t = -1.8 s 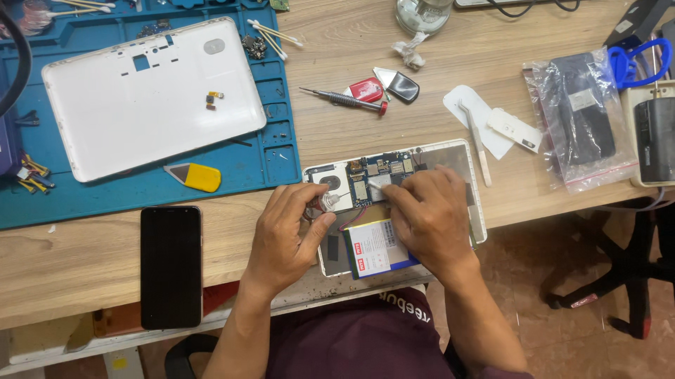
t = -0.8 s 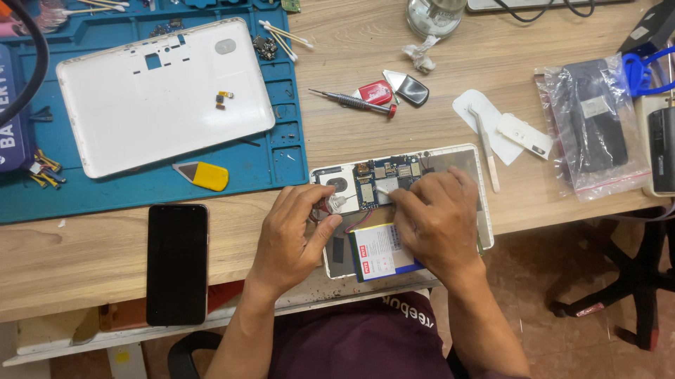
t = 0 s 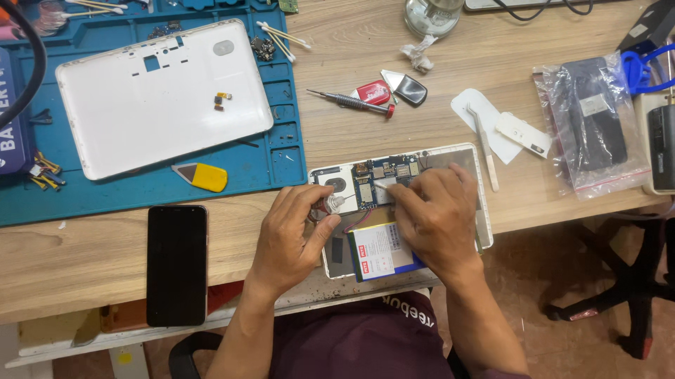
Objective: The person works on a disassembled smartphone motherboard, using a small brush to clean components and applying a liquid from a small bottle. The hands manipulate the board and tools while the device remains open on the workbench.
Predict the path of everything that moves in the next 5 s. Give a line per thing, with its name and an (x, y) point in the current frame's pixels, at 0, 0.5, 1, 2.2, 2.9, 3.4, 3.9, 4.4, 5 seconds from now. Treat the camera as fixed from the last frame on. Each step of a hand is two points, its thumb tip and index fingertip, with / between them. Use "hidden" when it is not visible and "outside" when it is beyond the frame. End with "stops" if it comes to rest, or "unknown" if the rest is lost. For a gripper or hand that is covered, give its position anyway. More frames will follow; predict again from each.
cotton swab: (385, 187) (387, 196) (386, 192) (382, 208) (377, 209) (373, 211) stops
right hand: (402, 196)/(394, 194) (403, 200)/(395, 199) (403, 202)/(395, 203) (398, 214)/(388, 210) (393, 215)/(382, 212) (389, 215)/(379, 215) (385, 210)/(377, 210) (380, 209)/(375, 207) (385, 212)/(378, 212)

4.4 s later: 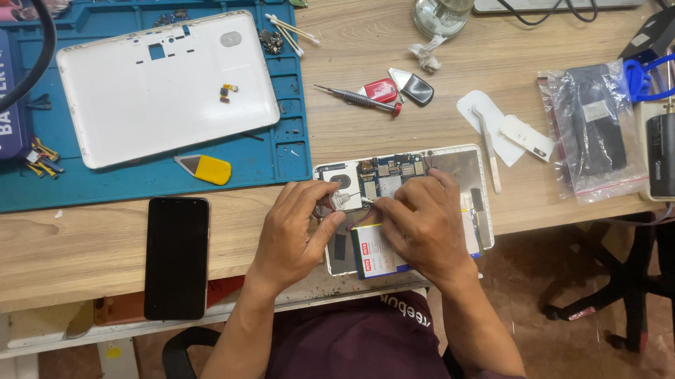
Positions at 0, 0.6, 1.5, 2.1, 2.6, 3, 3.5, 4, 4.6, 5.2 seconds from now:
cotton swab: (373, 202) (375, 206) (385, 204) (381, 209) (380, 206) (377, 204) (378, 200) (384, 181) (402, 177) (402, 174)
right hand: (385, 206)/(379, 205) (390, 210)/(382, 209) (399, 210)/(391, 210) (397, 215)/(388, 213) (395, 213)/(386, 213) (391, 210)/(383, 209) (391, 207)/(383, 205) (398, 189)/(392, 188) (416, 182)/(409, 179) (420, 179)/(411, 177)

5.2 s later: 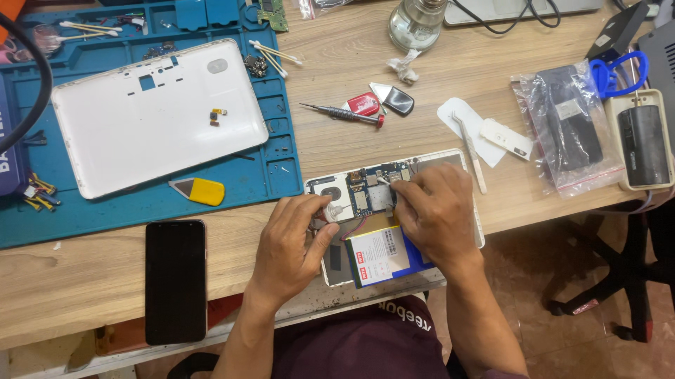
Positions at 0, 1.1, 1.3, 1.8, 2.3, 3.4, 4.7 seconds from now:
cotton swab: (388, 183) (389, 181) (390, 181) (395, 183) (395, 183) (403, 171) (401, 169)
right hand: (406, 186)/(397, 185) (406, 187)/(398, 185) (409, 187)/(400, 185) (410, 191)/(403, 188) (411, 188)/(403, 185) (421, 177)/(411, 176) (423, 168)/(413, 171)

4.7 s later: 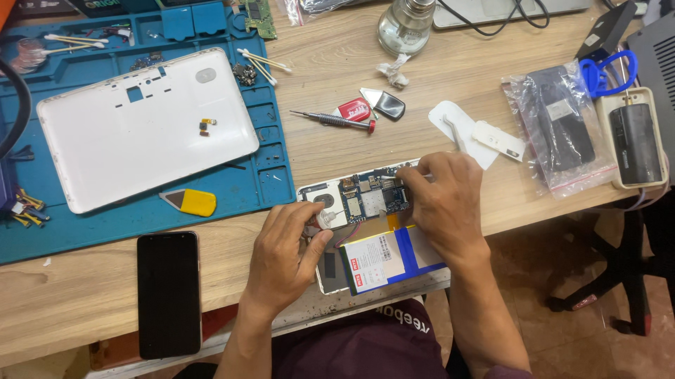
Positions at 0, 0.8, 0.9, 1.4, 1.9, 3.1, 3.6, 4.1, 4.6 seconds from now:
cotton swab: (393, 176) (400, 175) (397, 176) (409, 191) (403, 190) (409, 198) (412, 199) (412, 203) (417, 201)
right hand: (415, 174)/(405, 177) (423, 176)/(406, 175) (425, 176)/(407, 176) (424, 198)/(417, 192) (428, 192)/(413, 192) (424, 200)/(417, 200) (430, 204)/(420, 203) (421, 212)/(419, 210) (426, 211)/(421, 212)

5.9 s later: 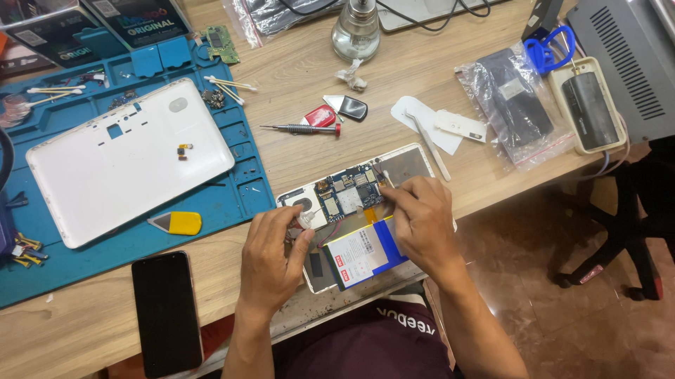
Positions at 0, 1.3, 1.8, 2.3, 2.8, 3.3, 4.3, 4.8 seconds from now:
cotton swab: (391, 183) (399, 169) (402, 170) (406, 176) (404, 185) (387, 193) stops
small clear needle-tip bottle with red label: (299, 221) (304, 216) (302, 217) (354, 187) (355, 171) (343, 181) stops
left hand: (309, 230)/(299, 207) (313, 226)/(305, 206) (313, 228)/(304, 206) (367, 198)/(364, 169) (366, 184)/(363, 161) (357, 194)/(355, 171) stops
right hand: (401, 201)/(380, 191) (381, 190)/(384, 191) (396, 194)/(385, 187) (406, 196)/(396, 189) (413, 194)/(406, 196) (399, 196)/(399, 194) (396, 197)/(395, 195) (396, 198)/(393, 195)

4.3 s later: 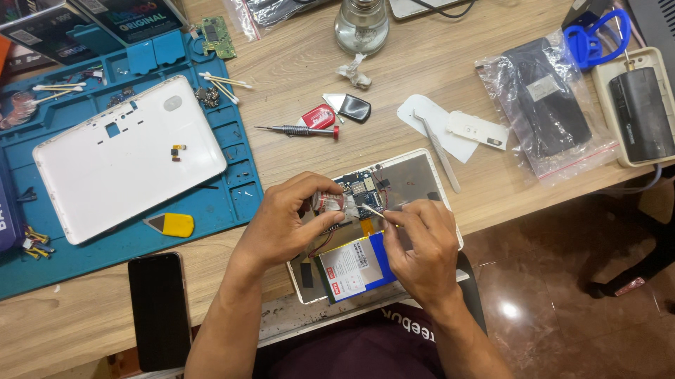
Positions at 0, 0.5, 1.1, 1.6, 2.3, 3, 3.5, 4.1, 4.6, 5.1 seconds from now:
cotton swab: (376, 213) (374, 213) (374, 212) (374, 213) (374, 213) (386, 204) stops

